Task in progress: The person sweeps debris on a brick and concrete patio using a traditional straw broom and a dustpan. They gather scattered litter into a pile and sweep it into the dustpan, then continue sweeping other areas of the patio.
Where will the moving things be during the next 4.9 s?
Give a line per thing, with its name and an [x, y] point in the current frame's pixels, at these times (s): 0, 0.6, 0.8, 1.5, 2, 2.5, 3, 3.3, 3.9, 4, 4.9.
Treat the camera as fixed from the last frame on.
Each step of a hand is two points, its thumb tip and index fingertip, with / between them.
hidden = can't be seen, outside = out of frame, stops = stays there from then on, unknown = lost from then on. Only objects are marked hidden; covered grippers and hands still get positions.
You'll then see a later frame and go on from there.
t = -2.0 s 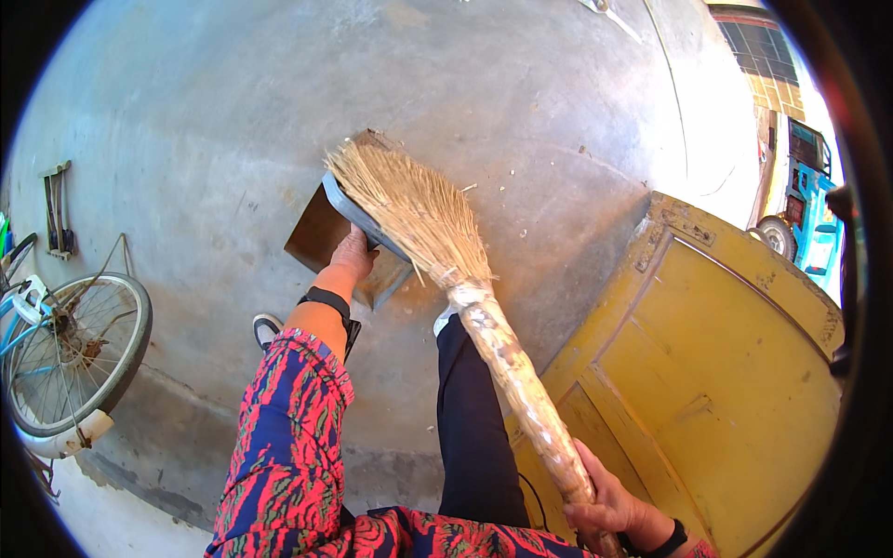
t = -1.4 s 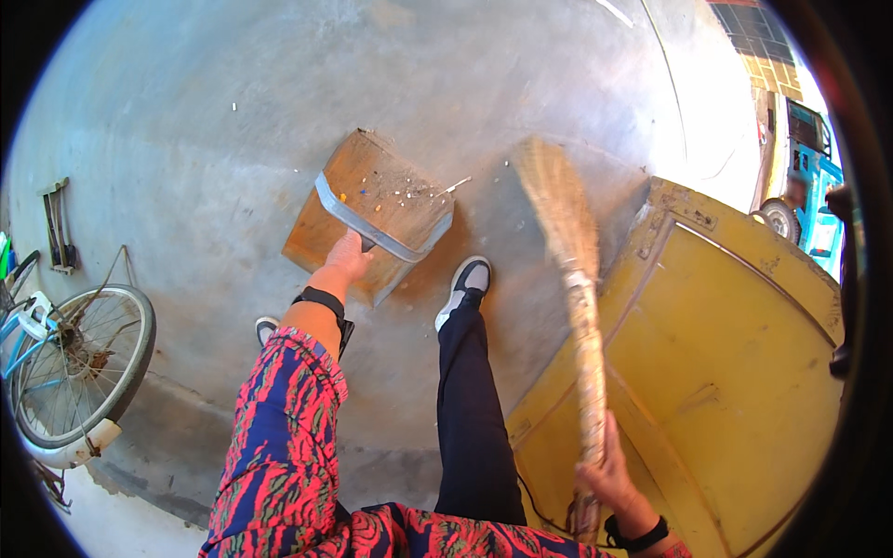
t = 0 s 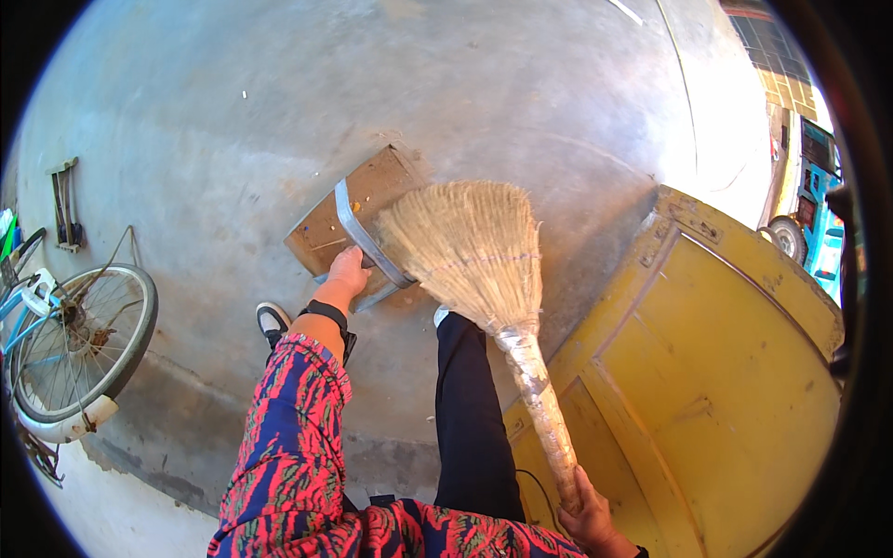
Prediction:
straw broom: [516, 339] [493, 276] [510, 319] [486, 334] [566, 316] [534, 319] [730, 230] [718, 265] [351, 264] [222, 191] [548, 50]
rusty metal dustpan: [357, 223] [336, 222] [329, 223] [347, 237] [365, 255] [385, 217] [117, 142] hidden [17, 284] [27, 305] [23, 269]
left hand: [369, 272]/[364, 254] [358, 263]/[347, 247] [350, 269]/[343, 251] [372, 281]/[365, 260] [366, 302]/[360, 285] [376, 270]/[370, 255] [134, 301]/[108, 282] [30, 277]/[12, 268] [47, 393]/[40, 397] [53, 410]/[45, 411] [33, 387]/[24, 368]
right hand: [561, 509]/[584, 466] [568, 448]/[578, 400] [576, 483]/[592, 436] [529, 504]/[552, 459] [545, 487]/[577, 449] [537, 515]/[570, 467] [637, 456]/[670, 400] [686, 384]/[667, 377] [311, 324]/[300, 334] [188, 278]/[191, 293] [503, 45]/[492, 62]

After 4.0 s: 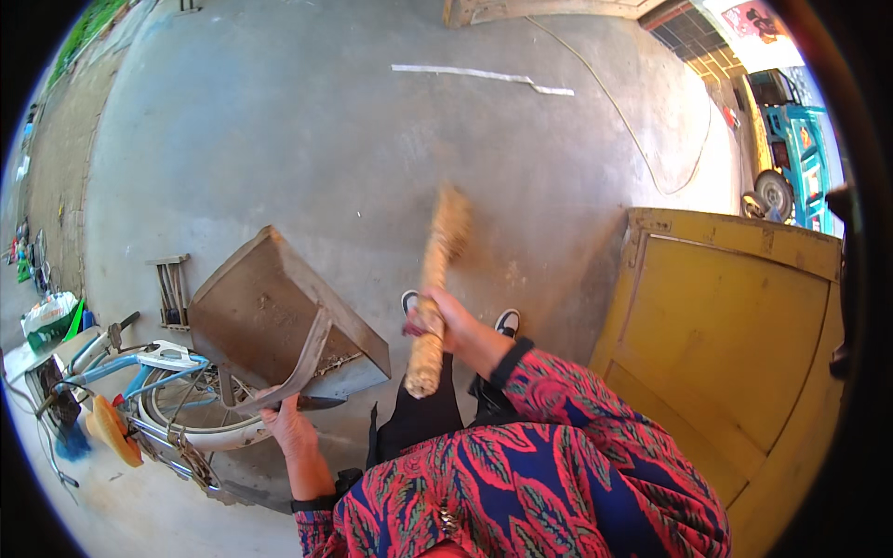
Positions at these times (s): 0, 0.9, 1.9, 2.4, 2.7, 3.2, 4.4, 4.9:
straw broom: [437, 262] [526, 189] [270, 174] [342, 55] [255, 48] outside outside outside
rusty metal dustpan: [279, 324] [259, 307] [200, 264] [188, 220] [179, 156] [163, 133] [182, 13] [125, 57]
left hand: [291, 389]/[277, 393] [268, 377]/[251, 369] [190, 316]/[185, 319] [181, 266]/[169, 264] [168, 201]/[155, 206] [159, 158]/[145, 166] [163, 22]/[151, 30] [119, 64]/[109, 70]
right hand: [426, 293]/[420, 303] [511, 195]/[508, 200] [295, 204]/[301, 203] [343, 100]/[357, 101] [298, 57]/[299, 67] [341, 12]/[348, 20] outside [200, 4]/[211, 7]

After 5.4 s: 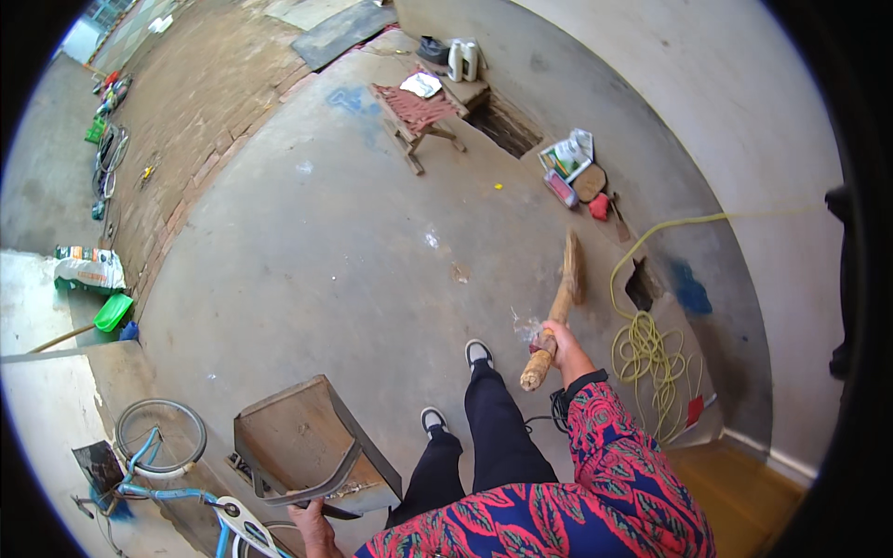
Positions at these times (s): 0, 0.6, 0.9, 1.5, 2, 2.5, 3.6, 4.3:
straw broom: [564, 297] [389, 241] [504, 277] [361, 298] [351, 322] [191, 325] [251, 428] [277, 446]
rusty metal dustpan: [307, 444] [318, 476] [329, 477] [327, 530] [378, 550] [425, 541] [477, 542] [380, 547]
left hand: [322, 495]/[305, 495] [342, 522]/[332, 519] [356, 517]/[341, 524] [361, 557]/outside outside outside [507, 546]/[504, 552] outside
right hand: [540, 325]/[547, 325] [429, 310]/[428, 293] [508, 325]/[513, 327] [398, 325]/[405, 341] [345, 331]/[345, 339] [212, 311]/[221, 316] [231, 399]/[241, 404] [270, 410]/[281, 414]

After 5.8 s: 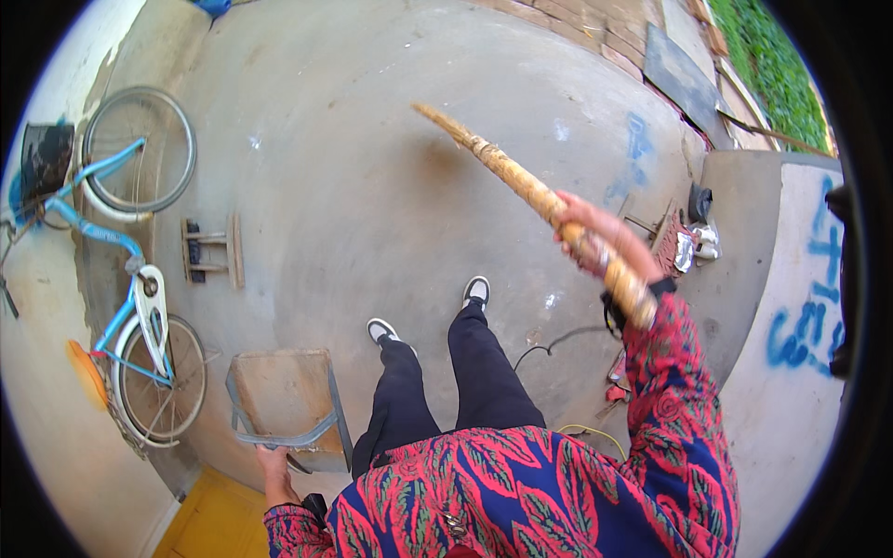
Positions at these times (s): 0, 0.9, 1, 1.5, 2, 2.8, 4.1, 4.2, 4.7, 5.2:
straw broom: [491, 156] [490, 110] [499, 60] [617, 215] [567, 11] [585, 7] outside outside [479, 79] outside
rusty metal dustpan: [286, 402] [246, 187] [235, 178] [257, 165] [297, 94] outside [436, 77] [435, 97] [441, 309] [492, 221]
left hand: [286, 444]/[272, 434] [211, 235]/[205, 224] [202, 224]/[197, 211] [218, 203]/[213, 188] [257, 124]/[250, 109] [324, 8]/outside [453, 111]/[439, 102] [455, 136]/[439, 129] [492, 335]/[465, 344] [541, 245]/[514, 264]
right hand: [569, 217]/[560, 204] [460, 115]/[461, 128] [477, 79]/[475, 92] [601, 211]/[592, 211] [568, 50]/[560, 58] [559, 15]/[566, 24] outside outside [512, 60]/[513, 73] outside

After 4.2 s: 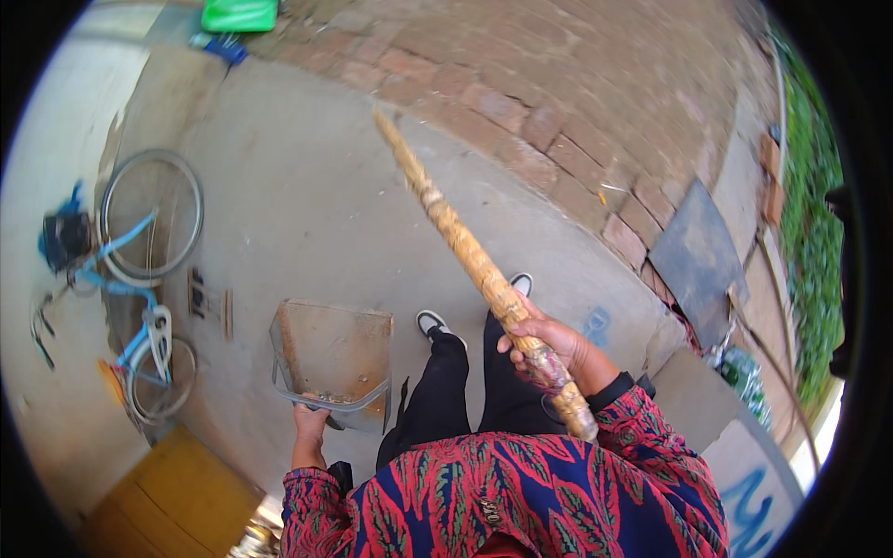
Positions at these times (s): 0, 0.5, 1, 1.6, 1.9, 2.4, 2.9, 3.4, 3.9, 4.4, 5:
straw broom: [435, 206] [361, 365] [411, 120] [467, 217] [471, 81] [303, 318] [332, 112] [233, 231] [356, 26] [186, 214] [187, 115]
rusty metal dustpan: [333, 357] [320, 463] [353, 442] [340, 421] [341, 415] [309, 415] [312, 392] [293, 381] [252, 315] [229, 313] [204, 304]
left hand: [328, 410]/[318, 404] [337, 491]/[325, 485] [366, 475]/[354, 471] [354, 462]/[340, 458] [356, 451]/[343, 446] [326, 450]/[316, 450] [321, 429]/[315, 429] [302, 421]/[296, 420] [258, 357]/[252, 357] [233, 341]/[230, 342] [203, 328]/[205, 332]
right hand: [513, 329]/[503, 297] [394, 357]/[392, 366] [480, 187]/[480, 174] [550, 209]/[549, 225] [536, 140]/[535, 160] [338, 300]/[342, 304] [387, 142]/[388, 162] [255, 205]/[256, 215] [392, 35]/[390, 48] [205, 190]/[210, 202] [203, 93]/[205, 104]

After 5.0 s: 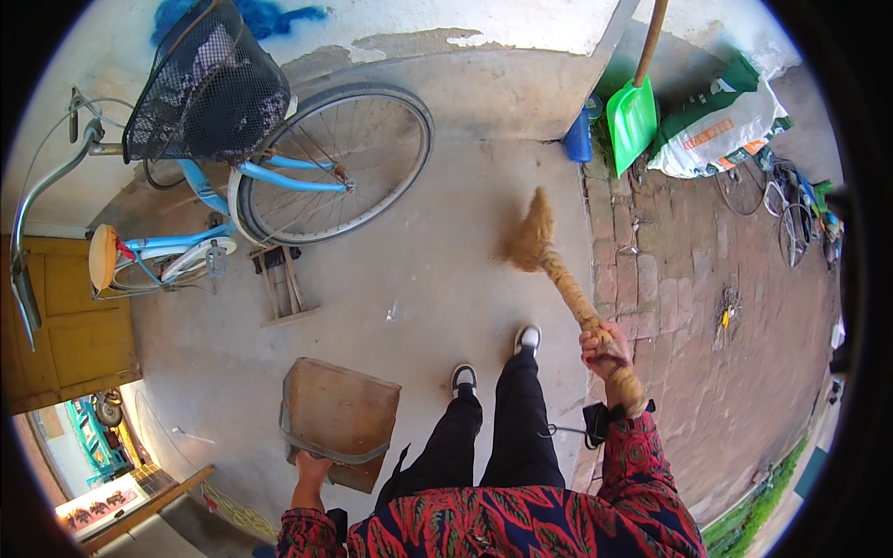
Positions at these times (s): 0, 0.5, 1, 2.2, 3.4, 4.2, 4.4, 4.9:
straw broom: [553, 265] [499, 166] [618, 232] [564, 203] [653, 234] [699, 327] [707, 336] [687, 347]
rusty metal dustpan: [340, 416] [379, 377] [389, 315] [345, 299] [408, 247] [460, 259] [502, 267] [564, 253]
left hand: [333, 455]/[323, 446] [374, 428]/[359, 418] [379, 367]/[362, 352] [333, 343]/[315, 332] [367, 284]/[363, 274] [417, 289]/[417, 274] [460, 293]/[462, 278] [531, 265]/[537, 253]
right hand: [600, 323]/[585, 331] [556, 180]/[547, 184] [680, 284]/[671, 284] [645, 250]/[632, 259] [681, 310]/[665, 312] [706, 381]/[696, 377] [701, 412]/[688, 408] [695, 400]/[685, 397]

